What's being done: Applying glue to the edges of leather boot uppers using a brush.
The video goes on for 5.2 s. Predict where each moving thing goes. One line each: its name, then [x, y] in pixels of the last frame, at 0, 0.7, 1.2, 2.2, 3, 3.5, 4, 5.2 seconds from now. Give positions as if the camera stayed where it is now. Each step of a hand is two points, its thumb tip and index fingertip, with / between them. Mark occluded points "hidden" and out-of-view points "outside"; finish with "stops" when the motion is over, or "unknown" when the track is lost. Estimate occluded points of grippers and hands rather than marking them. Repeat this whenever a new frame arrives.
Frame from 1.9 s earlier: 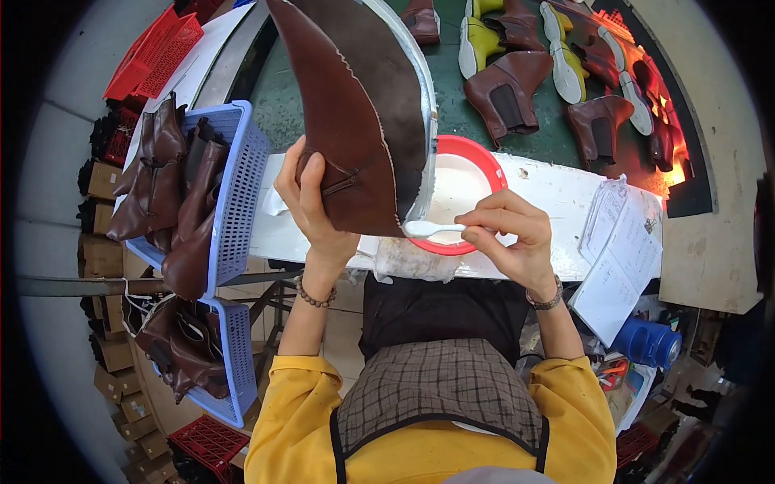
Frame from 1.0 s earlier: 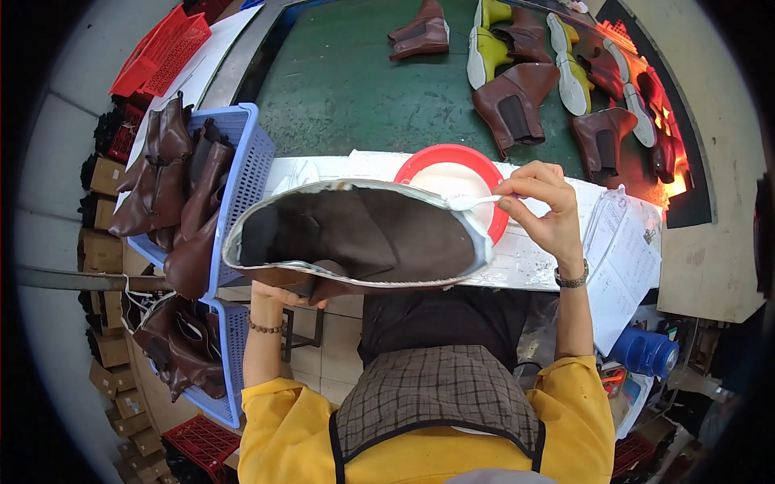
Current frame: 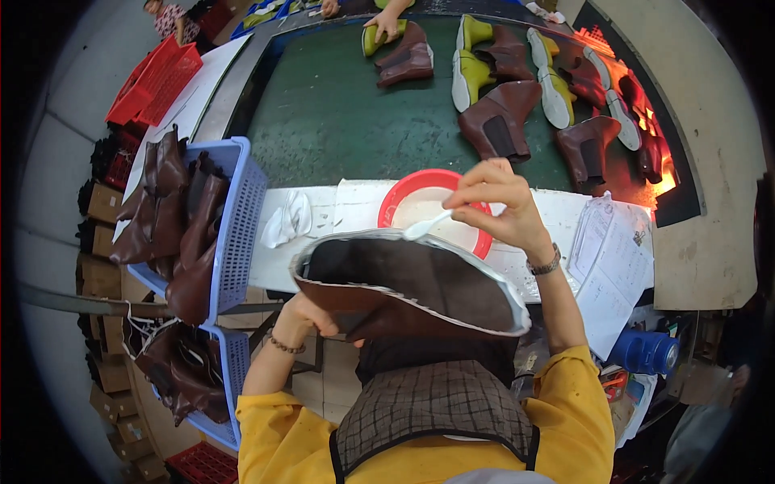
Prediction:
brown leather boot upper: [406, 288] [404, 122] [411, 124] stops
white toothbrush: [436, 220] [488, 216] [496, 221] [472, 196] [499, 195] [493, 200] [487, 202] [481, 204]
brown leather boot upper: [151, 226] hidden hidden hidden [146, 224] [188, 211] [309, 241] [290, 236]
left hand: [331, 336]/[364, 280] [360, 131]/[369, 140] [322, 175]/[319, 159] [305, 249]/[297, 257] [144, 226]/[128, 200] [164, 235]/[157, 210] [269, 254]/[291, 240] [288, 230]/[254, 197]
right hand: [454, 219]/[454, 211] [506, 218]/[504, 221] [513, 221]/[511, 223] [492, 197]/[493, 212] [512, 195]/[511, 216] [511, 197]/[508, 214] [504, 198]/[502, 216] [498, 202]/[497, 214]

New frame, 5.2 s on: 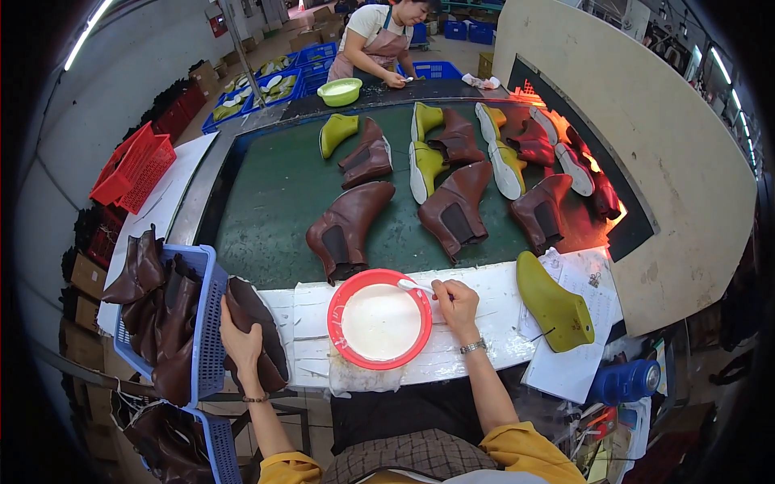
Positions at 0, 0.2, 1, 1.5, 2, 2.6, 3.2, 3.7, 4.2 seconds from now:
white toothbrush: [420, 288] [421, 285] [380, 309] [391, 313] [409, 307] [388, 304] [376, 292] [412, 307] [408, 302]
brown leather boot upper: [254, 333] [259, 340] [325, 376] [316, 354] [319, 362] [326, 359] [315, 359] [291, 322] [281, 323]
left hand: [253, 327]/[221, 298] [246, 327]/[225, 303] [328, 355]/[333, 341] [304, 322]/[307, 309] [310, 339]/[313, 328] [316, 338]/[319, 323] [301, 331]/[303, 318] [306, 358]/[263, 301] [285, 373]/[266, 331]
right hand: [435, 283]/[437, 294] [434, 283]/[435, 287] [405, 306]/[399, 296] [403, 316]/[400, 308] [421, 301]/[423, 296] [402, 308]/[399, 298] [392, 298]/[390, 288] [423, 306]/[424, 301] [418, 306]/[421, 298]

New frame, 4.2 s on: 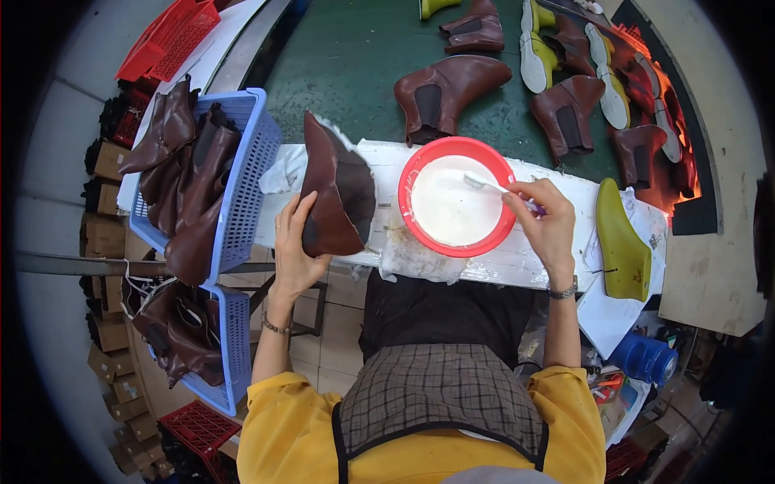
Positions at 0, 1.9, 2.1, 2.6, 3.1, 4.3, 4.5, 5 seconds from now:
white toothbrush: [496, 190] [457, 235] [475, 206] [501, 186] [511, 198] [507, 217] [507, 214] [511, 204]
brown leather boot upper: [335, 188] [382, 125] [373, 128] [326, 187] [335, 190] [331, 178] stops
left hand: [327, 249]/[316, 195] [387, 191]/[354, 166] [366, 205]/[320, 164] [292, 256]/[295, 225] [297, 240]/[307, 190] [316, 239]/[326, 193] [315, 240]/[327, 193] [320, 231]/[327, 186]
right hand: [508, 198]/[512, 191] [476, 243]/[478, 227] [497, 216]/[498, 208] [516, 193]/[519, 188] [520, 197]/[524, 195] [531, 196]/[531, 200] [533, 195]/[531, 199] [539, 188]/[531, 193]

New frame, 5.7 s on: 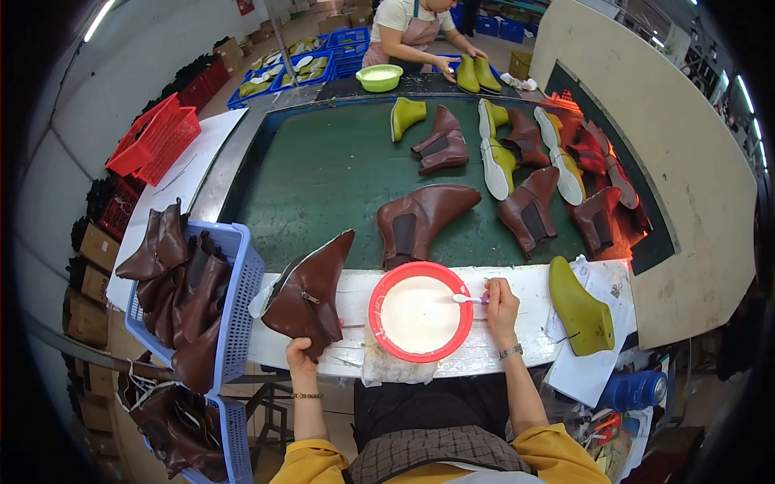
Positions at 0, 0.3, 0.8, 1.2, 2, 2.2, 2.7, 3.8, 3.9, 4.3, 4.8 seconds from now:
white toothbrush: [472, 299] [469, 298] [468, 297] [471, 282] [422, 309] [436, 308] [447, 301] [416, 300] [421, 297] [396, 308] [432, 295]
brown leather boot upper: [309, 294] [308, 296] [307, 298] [290, 319] [359, 348] [352, 348] [332, 338] [379, 350] [380, 349] [399, 367] [379, 349]
left hand: [308, 345]/[318, 307] [303, 336]/[311, 306] [297, 336]/[310, 305] [281, 363]/[294, 326] [297, 347]/[309, 311] [294, 353]/[305, 316] [279, 352]/[291, 315] [323, 369]/[323, 325] [323, 358]/[332, 327] [351, 398]/[378, 375] [328, 381]/[350, 353]
right hand: [494, 282]/[487, 287] [492, 281]/[486, 286] [490, 281]/[485, 285] [482, 289]/[484, 289] [445, 304]/[438, 292] [451, 310]/[447, 298] [463, 299]/[462, 295] [434, 299]/[429, 289] [434, 296]/[430, 287] [415, 300]/[410, 292] [441, 293]/[438, 282]

